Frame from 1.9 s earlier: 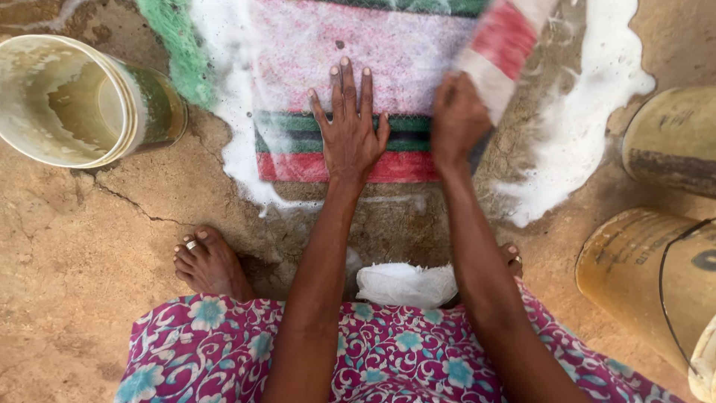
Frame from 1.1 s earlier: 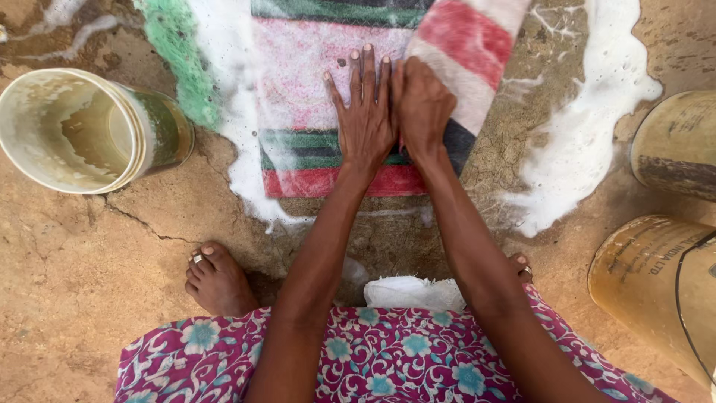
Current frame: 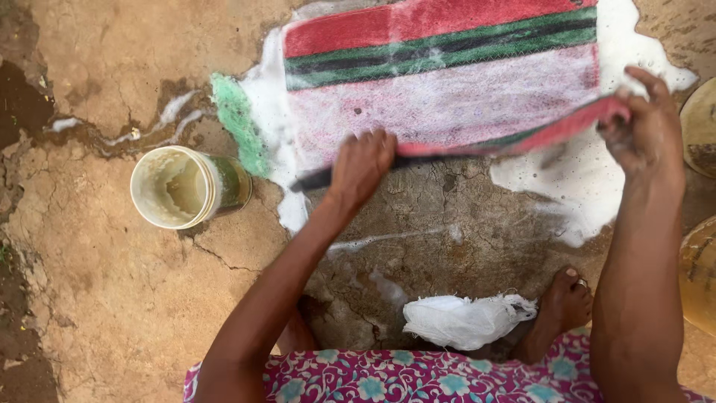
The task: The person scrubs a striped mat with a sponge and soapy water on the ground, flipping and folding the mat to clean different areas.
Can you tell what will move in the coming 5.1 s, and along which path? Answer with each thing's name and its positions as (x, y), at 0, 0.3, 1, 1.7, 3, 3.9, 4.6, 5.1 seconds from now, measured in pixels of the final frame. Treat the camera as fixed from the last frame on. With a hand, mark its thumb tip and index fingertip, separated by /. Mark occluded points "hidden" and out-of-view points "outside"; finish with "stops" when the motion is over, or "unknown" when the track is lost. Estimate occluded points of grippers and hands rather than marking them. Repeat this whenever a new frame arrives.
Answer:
striped red, black and pink mat: (447, 95) (455, 51) (461, 131) (409, 159) (411, 142) (420, 131) (423, 135) (427, 140)
left hand: (379, 147)/(386, 134) (356, 101)/(371, 67) (428, 241)/(430, 223) (427, 197)/(405, 166) (424, 190)/(394, 162) (411, 189)/(385, 163) stops
right hand: (624, 94)/(636, 69) (622, 40)/(642, 18) (571, 56)/(583, 35) (429, 173)/(435, 160) (420, 136)/(425, 131) (446, 73)/(449, 63) (451, 105)/(466, 106) (455, 95)/(467, 96)

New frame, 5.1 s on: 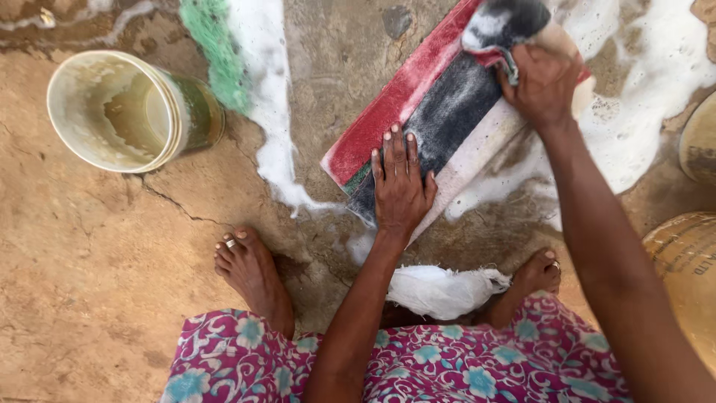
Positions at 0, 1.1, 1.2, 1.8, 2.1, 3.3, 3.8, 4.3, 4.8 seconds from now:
striped red, black and pink mat: (456, 110) (431, 112) (428, 116) (431, 116) (448, 103) (664, 27) (566, 88) outside (586, 60)
left hand: (428, 167)/(406, 131) (426, 158)/(401, 125) (423, 158)/(399, 125) (418, 164)/(395, 128) (418, 163)/(401, 128) (419, 145)/(402, 110) (368, 117)/(346, 87) (339, 96)/(336, 73) (344, 101)/(343, 79)
right hand: (497, 61)/(510, 65) (429, 147)/(435, 137) (425, 134)/(431, 128) (411, 120)/(415, 111) (468, 0)/outside outside (513, 181)/(511, 153) outside unknown

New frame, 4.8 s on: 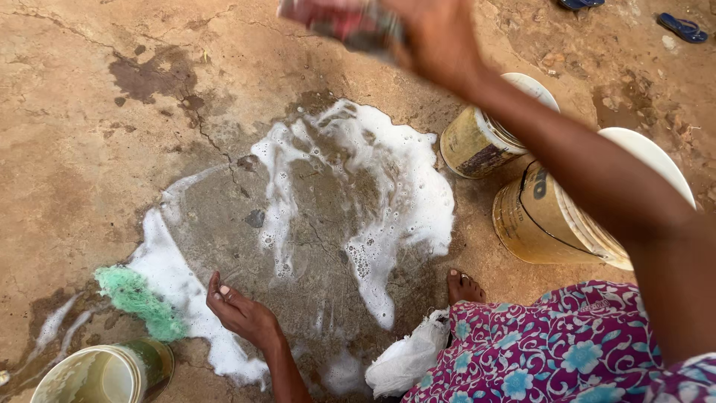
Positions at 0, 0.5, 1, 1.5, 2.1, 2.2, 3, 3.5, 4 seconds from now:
striped red, black and pink mat: (340, 163) (335, 231) (333, 226) (333, 245) (328, 255) (326, 255) (325, 264) (327, 259) (331, 261)
left hand: (221, 287)/(218, 275) (293, 282)/(282, 272) (333, 295)/(307, 284) (330, 298)/(304, 286) (327, 297)/(299, 285) (327, 297)/(298, 287) (327, 300)/(294, 294) (326, 302)/(299, 289) (327, 303)/(299, 289)

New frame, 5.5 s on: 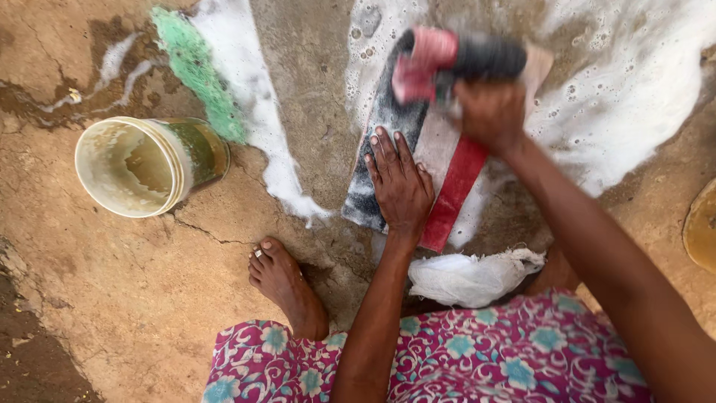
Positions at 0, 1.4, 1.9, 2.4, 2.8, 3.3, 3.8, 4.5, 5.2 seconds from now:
striped red, black and pink mat: (442, 125) (440, 110) (438, 105) (446, 89) (431, 104) (434, 106) (444, 97) (442, 90) (442, 83)
left hand: (417, 163)/(396, 133) (417, 158)/(399, 131) (421, 158)/(383, 132) (420, 168)/(385, 142) (395, 163)/(355, 142) (396, 163)/(370, 141) (395, 163)/(368, 139) (391, 156)/(363, 132) (391, 154)/(360, 127)
right hand: (437, 104)/(462, 101) (421, 129)/(442, 116) (428, 106)/(435, 85) unknown

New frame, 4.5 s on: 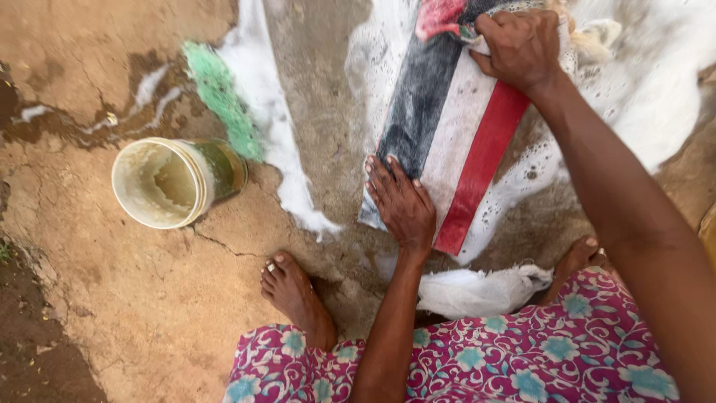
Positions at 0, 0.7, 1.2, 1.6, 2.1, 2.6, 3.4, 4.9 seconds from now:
striped red, black and pink mat: (464, 118) (465, 111) (456, 154) (635, 64) (424, 104) (428, 145) (433, 169) (421, 155)
left hand: (415, 178)/(388, 154) (415, 176)/(387, 150) (424, 168)/(388, 137) (389, 121)/(387, 104) (324, 13)/outside (428, 25)/outside (432, 73)/(441, 64) (416, 97)/(418, 81)
right hand: (471, 57)/(491, 46) (463, 28)/(479, 22) (470, 151)/(476, 140) outside (437, 245)/(428, 238) (418, 211)/(418, 193) (474, 131)/(497, 107) (460, 139)/(481, 110)

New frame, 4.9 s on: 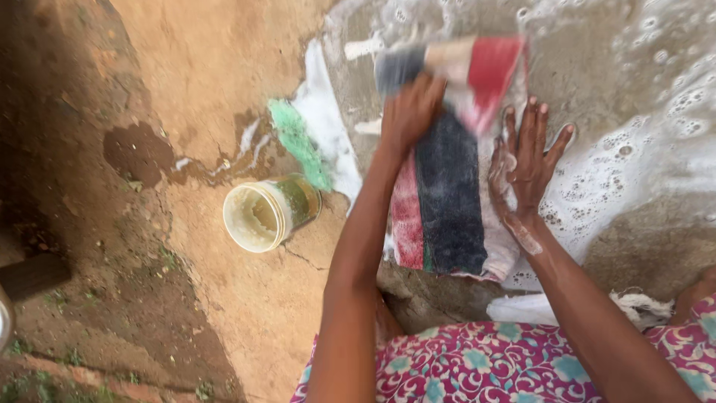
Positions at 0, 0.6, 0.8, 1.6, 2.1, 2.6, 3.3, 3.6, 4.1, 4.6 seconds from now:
striped red, black and pink mat: (453, 157) (455, 174) (452, 158) (455, 158) (450, 125) (482, 131) (448, 173) (472, 156) (467, 159) (459, 169)
left hand: (446, 100)/(444, 85) (448, 196)/(440, 193) (441, 107)/(438, 93) (458, 139)/(443, 126) (445, 157)/(402, 135) (427, 191)/(421, 174) (471, 180)/(459, 149) (472, 181)/(459, 148) (454, 190)/(436, 161) (455, 190)/(438, 163)
right hand: (494, 138)/(514, 105) (495, 136)/(514, 107) (500, 136)/(512, 106) (496, 134)/(518, 100) (525, 74)/(548, 47) unknown

